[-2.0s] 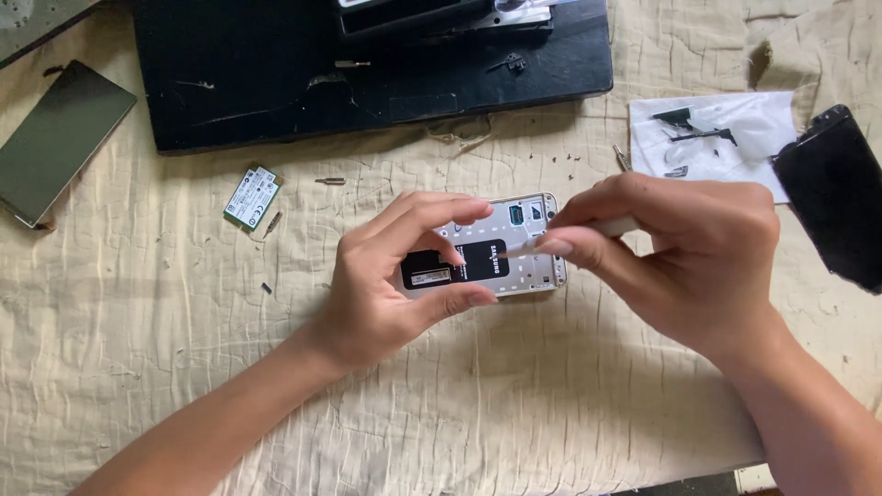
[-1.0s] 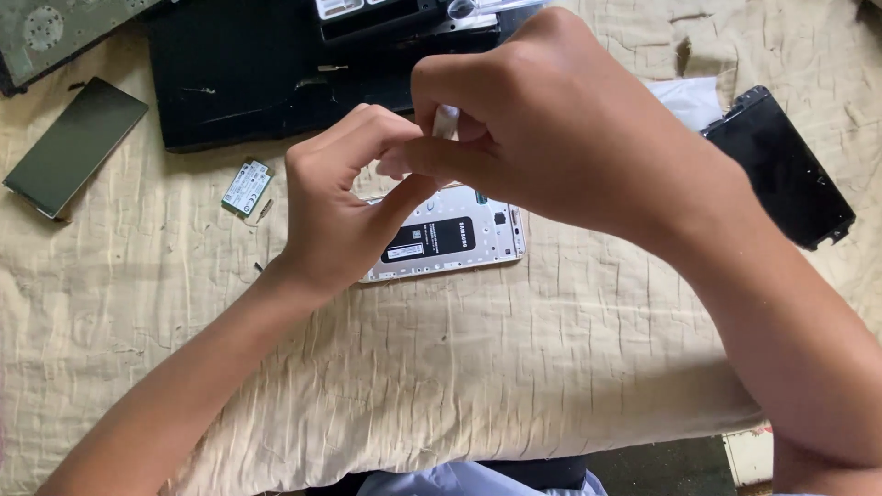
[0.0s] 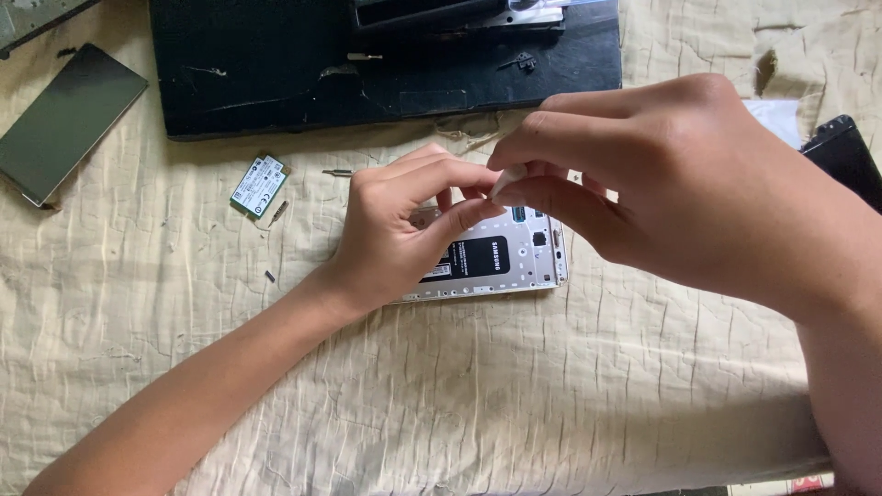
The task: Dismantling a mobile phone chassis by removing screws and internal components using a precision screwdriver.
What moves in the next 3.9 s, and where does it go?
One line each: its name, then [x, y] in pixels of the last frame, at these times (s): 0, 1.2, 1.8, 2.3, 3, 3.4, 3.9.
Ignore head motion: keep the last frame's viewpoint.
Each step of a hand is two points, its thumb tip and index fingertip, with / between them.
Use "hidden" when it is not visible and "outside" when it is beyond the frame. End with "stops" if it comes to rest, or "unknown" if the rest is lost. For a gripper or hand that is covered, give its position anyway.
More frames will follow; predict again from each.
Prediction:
white precision screwdriver: [504, 183] [487, 180] [487, 183] [489, 186] [474, 186] [475, 184] [466, 187]
left hand: [501, 210]/[506, 190] [488, 205]/[490, 186] [489, 208]/[493, 187] [499, 213]/[488, 183] [488, 206]/[477, 203] [484, 204]/[491, 201] [476, 193]/[488, 187]
right hand: [507, 191]/[506, 179] [481, 181]/[490, 182] [479, 182]/[491, 182] [461, 168]/[539, 196] [490, 166]/[509, 181] [454, 182]/[522, 199] [471, 190]/[474, 176]

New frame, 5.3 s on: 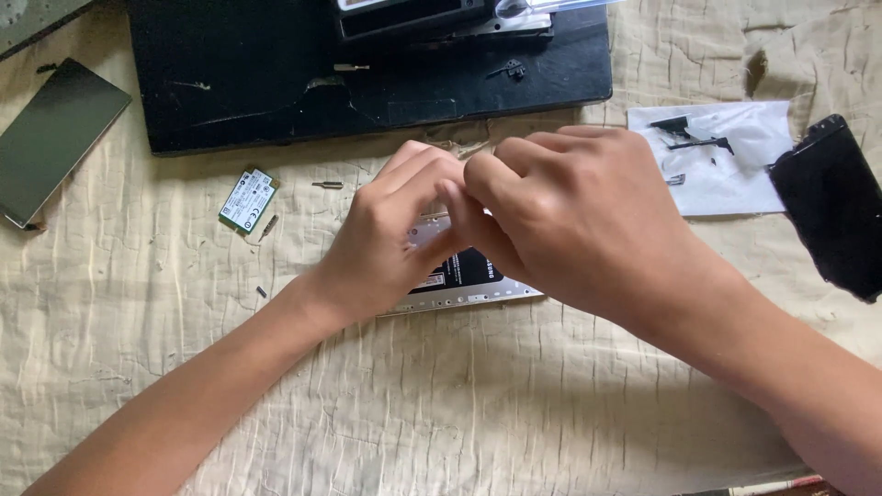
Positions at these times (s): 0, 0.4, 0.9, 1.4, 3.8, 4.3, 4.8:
left hand: [483, 215]/[484, 201] [461, 200]/[483, 210] [487, 214]/[471, 200] [481, 206]/[486, 208] [471, 198]/[498, 180] [474, 200]/[500, 179] [476, 208]/[503, 184]
right hand: [452, 172]/[511, 216] [507, 186]/[490, 202] [465, 167]/[497, 198] [473, 211]/[480, 213] unknown

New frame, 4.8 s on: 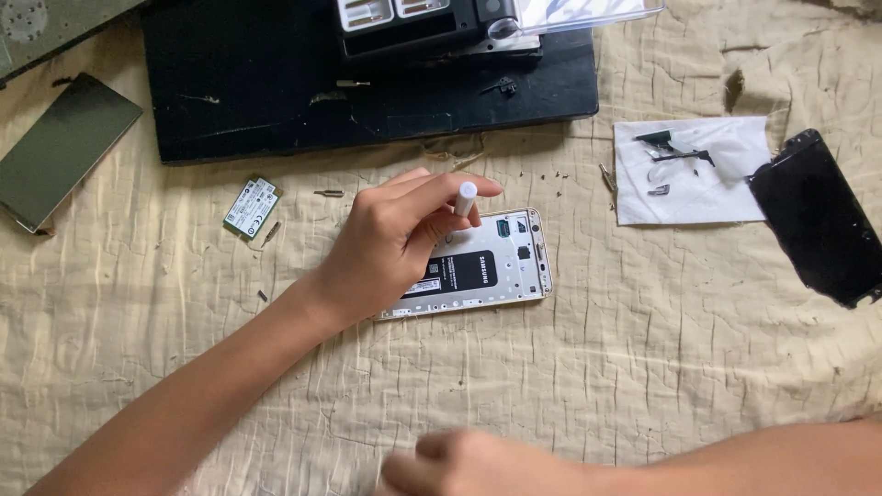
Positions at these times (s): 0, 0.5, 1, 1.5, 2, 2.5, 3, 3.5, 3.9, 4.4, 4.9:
white precision screwdriver: [464, 203] [459, 188] [461, 191] [464, 194] [467, 196] [621, 149] [611, 167] [560, 217] [547, 228] [547, 216] [547, 218]
tiny dark screw: hidden hidden hidden hidden hidden [570, 171] [570, 183] [500, 227] [489, 227] hidden hidden
left hand: [468, 217]/[493, 194] [462, 206]/[474, 202] [484, 220]/[466, 205] [474, 223]/[461, 213] [485, 227]/[471, 203] [465, 197]/[473, 177] [466, 202]/[476, 193] [497, 246]/[498, 214] [492, 234]/[483, 227] [487, 220]/[474, 213] [481, 223]/[474, 211]
right hand: outside [450, 196]/[450, 181] [462, 179]/[502, 202] [449, 183]/[491, 206] [457, 183]/[483, 194] [640, 119]/[655, 118] [619, 140]/[636, 159] [572, 212]/[589, 195] [554, 227]/[570, 220] [542, 223]/[545, 212] [547, 229]/[549, 214]

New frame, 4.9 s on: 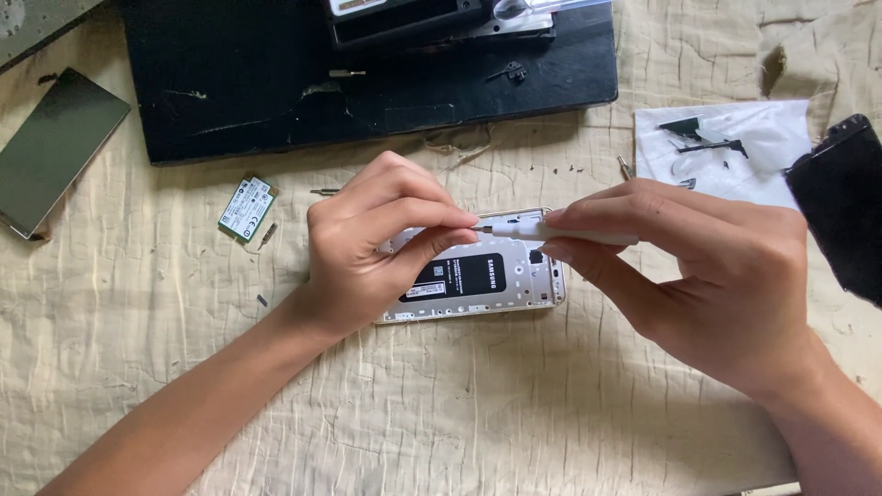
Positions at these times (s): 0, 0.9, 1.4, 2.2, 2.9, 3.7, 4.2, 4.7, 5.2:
white precision screwdriver: [551, 230] [544, 232] [543, 232] [558, 230] [523, 235] [461, 235] [480, 236] stops
tiny dark screw: hidden hidden hidden [473, 233] [461, 254] hidden hidden hidden hidden
left hand: [480, 234]/[471, 222] [474, 235]/[465, 222] [477, 234]/[465, 222] [492, 268]/[461, 197] [419, 267]/[467, 257] [454, 269]/[443, 246] [465, 261]/[448, 242] stops
right hand: [550, 242]/[553, 227] [550, 244]/[548, 229] [548, 241]/[542, 227] [560, 232]/[560, 224] [510, 255]/[524, 234] [425, 259]/[457, 257] [439, 262]/[473, 256] [442, 260]/[476, 254] [446, 252]/[478, 257]

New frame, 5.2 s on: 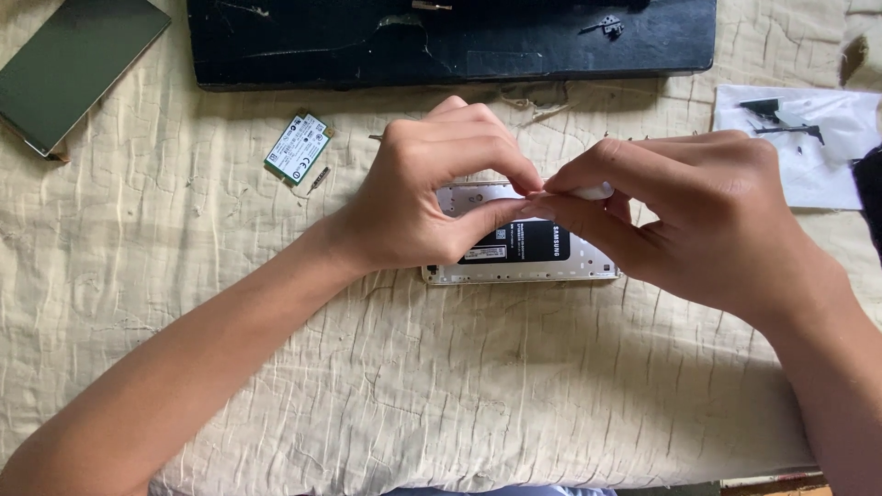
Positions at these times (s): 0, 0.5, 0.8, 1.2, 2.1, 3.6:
white precision screwdriver: [579, 193] [578, 194] [570, 192] [544, 190] hidden hidden
left hand: [551, 213]/[535, 196] [551, 215]/[535, 198] [554, 216]/[540, 198] [527, 200]/[524, 199] [537, 220]/[530, 227] [533, 228]/[544, 203]
right hand: [531, 205]/[568, 211] [526, 210]/[561, 210] [516, 212]/[553, 208] [536, 229]/[532, 199] [585, 198]/[580, 229] [578, 193]/[584, 215]

